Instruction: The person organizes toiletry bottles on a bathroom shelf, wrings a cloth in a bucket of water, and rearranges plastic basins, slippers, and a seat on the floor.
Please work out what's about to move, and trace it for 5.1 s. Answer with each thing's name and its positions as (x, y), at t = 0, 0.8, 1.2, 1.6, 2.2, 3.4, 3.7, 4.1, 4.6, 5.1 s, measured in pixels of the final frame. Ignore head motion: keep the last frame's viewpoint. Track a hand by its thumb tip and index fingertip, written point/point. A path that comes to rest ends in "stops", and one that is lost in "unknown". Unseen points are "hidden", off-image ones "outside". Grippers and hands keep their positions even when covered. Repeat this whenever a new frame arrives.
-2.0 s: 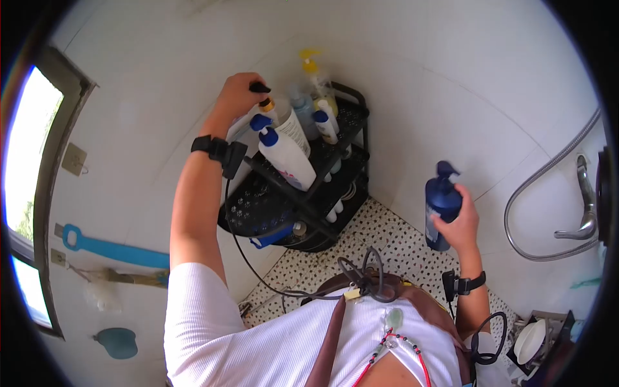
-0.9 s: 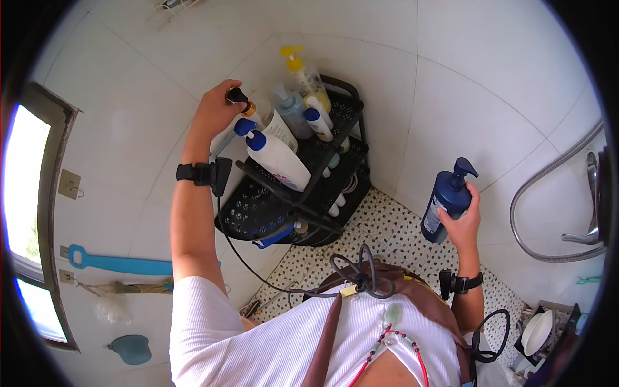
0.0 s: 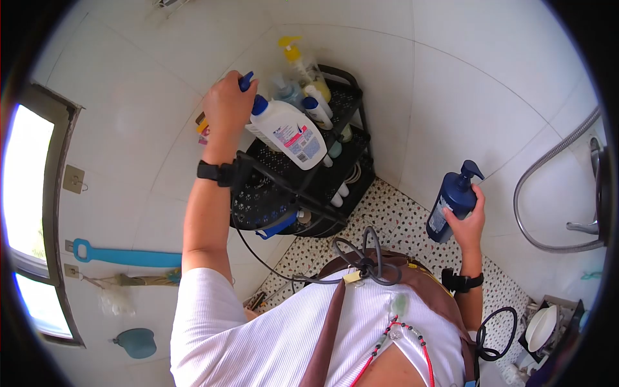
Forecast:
dark blue pump bottle: hidden (450, 217) (443, 213) (445, 228) (445, 230) outside outside outside outside hidden
white bottle with blue pump: (290, 134) (299, 132) (309, 135) (292, 126) (300, 129) hidden hidden hidden hidden hidden
left hand: (255, 82)/(242, 82) (274, 95)/(252, 92) (296, 106)/(303, 92) (327, 147)/(328, 142) (262, 152)/(256, 152) outside outside unknown

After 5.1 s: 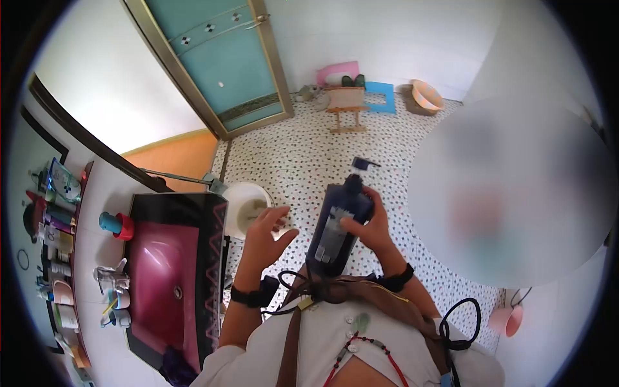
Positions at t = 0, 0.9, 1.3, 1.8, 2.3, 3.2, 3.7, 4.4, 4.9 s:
dark blue pump bottle: (339, 225) (256, 114) (198, 105) (172, 131) (144, 155) (153, 189) (153, 189) hidden hidden
left hand: (297, 234)/(288, 211) (230, 96)/(220, 89) (164, 132)/(156, 137) (114, 152)/(104, 161) (113, 159)/(107, 166) (116, 164)/(111, 171) (114, 111)/(110, 115) outside outside
right hand: (346, 219)/(364, 187) (223, 76)/(218, 72) (176, 74)/(175, 68) (145, 110)/(143, 106) (122, 134)/(120, 131) (163, 157)/(165, 158) (178, 143)/(179, 142) (215, 166)/(218, 172) (252, 185)/(252, 185)

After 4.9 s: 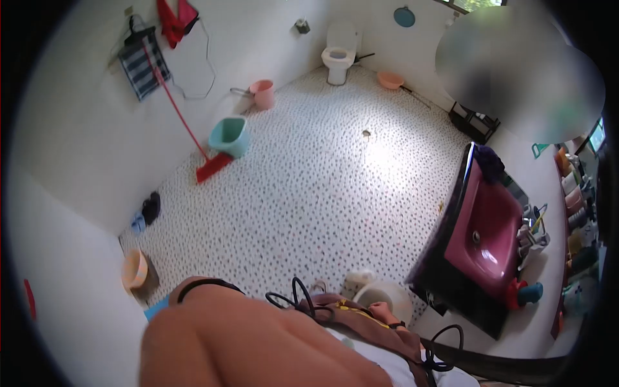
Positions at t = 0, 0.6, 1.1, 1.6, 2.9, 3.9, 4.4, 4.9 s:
left hand: outside (339, 18)/(328, 25) outside (421, 3)/(422, 2) (477, 48)/(476, 48) (480, 59)/(479, 59) (489, 64)/(487, 64) (495, 72)/(494, 72)
right hand: (367, 311)/(366, 312) (357, 255)/(360, 259) (387, 195)/(387, 198) (420, 164)/(418, 166) (476, 126)/(474, 126) (502, 73)/(508, 74) (511, 75)/(514, 75) (510, 88)/(515, 90)

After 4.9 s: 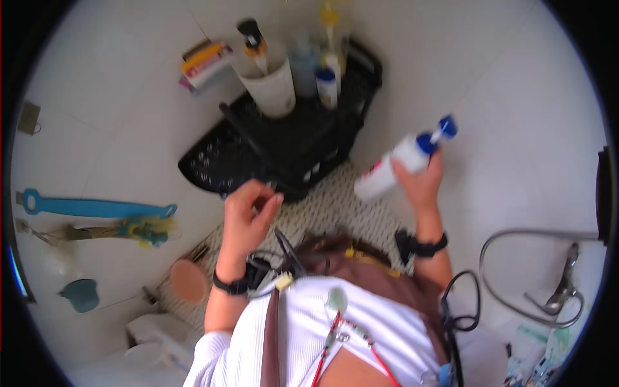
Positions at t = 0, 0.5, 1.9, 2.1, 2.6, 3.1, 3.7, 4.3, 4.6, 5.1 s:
white bottle with blue pump: (395, 167) (343, 171) (306, 162) (302, 168) hidden hidden hidden (314, 155) (324, 146) (342, 164)
left hand: (279, 200)/(272, 205) (290, 227)/(289, 223) (253, 226)/(252, 219) (256, 225)/(254, 218) (257, 230)/(256, 222) (264, 239)/(264, 232) (269, 236)/(269, 228) stops
right hand: (393, 159)/(415, 140) (341, 181)/(356, 156) (314, 163)/(310, 142) (316, 161)/(307, 146) (285, 150)/(278, 141) (277, 150)/(272, 138) (276, 150)/(271, 138) (277, 145)/(276, 130) (281, 147)/(280, 134) (307, 150)/(309, 141)

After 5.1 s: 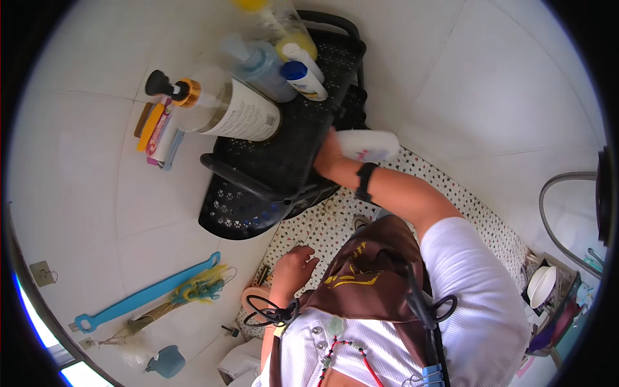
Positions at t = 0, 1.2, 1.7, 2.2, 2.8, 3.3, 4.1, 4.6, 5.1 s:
white bottle with blue pump: (360, 147) (249, 159) (261, 147) stops
pair of small white bottles with blue and white caps: (305, 74) (305, 74) (293, 65) (312, 53) (325, 144) (309, 146) stops
left hand: (315, 261)/(311, 254) (292, 274)/(287, 269) (299, 264)/(294, 258) (310, 275)/(304, 269) (318, 271)/(315, 264) (317, 278)/(314, 272) (323, 268)/(321, 261) (340, 248)/(336, 243) (365, 262)/(360, 258)
right hand: (315, 154)/(314, 142) (198, 174)/(214, 125) (294, 88)/(296, 31) (297, 73)/(316, 33) (325, 156)/(336, 132) (311, 153)/(315, 135) (323, 162)/(326, 151) (406, 214)/(404, 208) (418, 209)/(417, 205)

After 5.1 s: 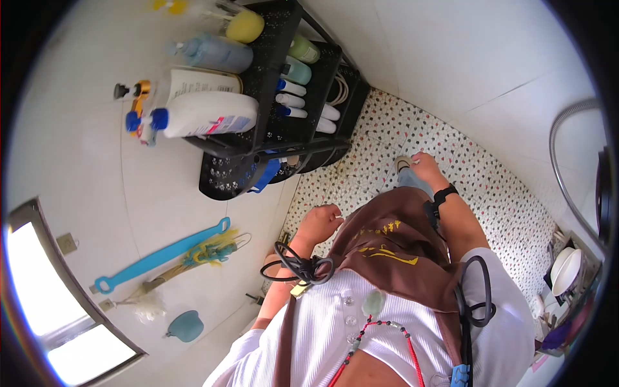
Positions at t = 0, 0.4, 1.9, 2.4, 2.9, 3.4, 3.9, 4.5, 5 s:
white crumpled cloth: hidden hidden (537, 311) (537, 311) (537, 311) (537, 311) (537, 311) (536, 313) (526, 320)
left hand: (341, 220)/(337, 216) (334, 258)/(331, 253) (452, 335)/(451, 328) (519, 367)/(526, 365) (554, 340)/(564, 333) (549, 351)/(553, 349) unknown
right hand: (415, 165)/(416, 161) (428, 224)/(427, 225) (466, 352)/(467, 348) (447, 385)/(445, 386) (473, 383)/(471, 384) (511, 367)/(512, 364) (519, 364)/(518, 362) (533, 324)/(535, 319) (524, 328)/(523, 326)

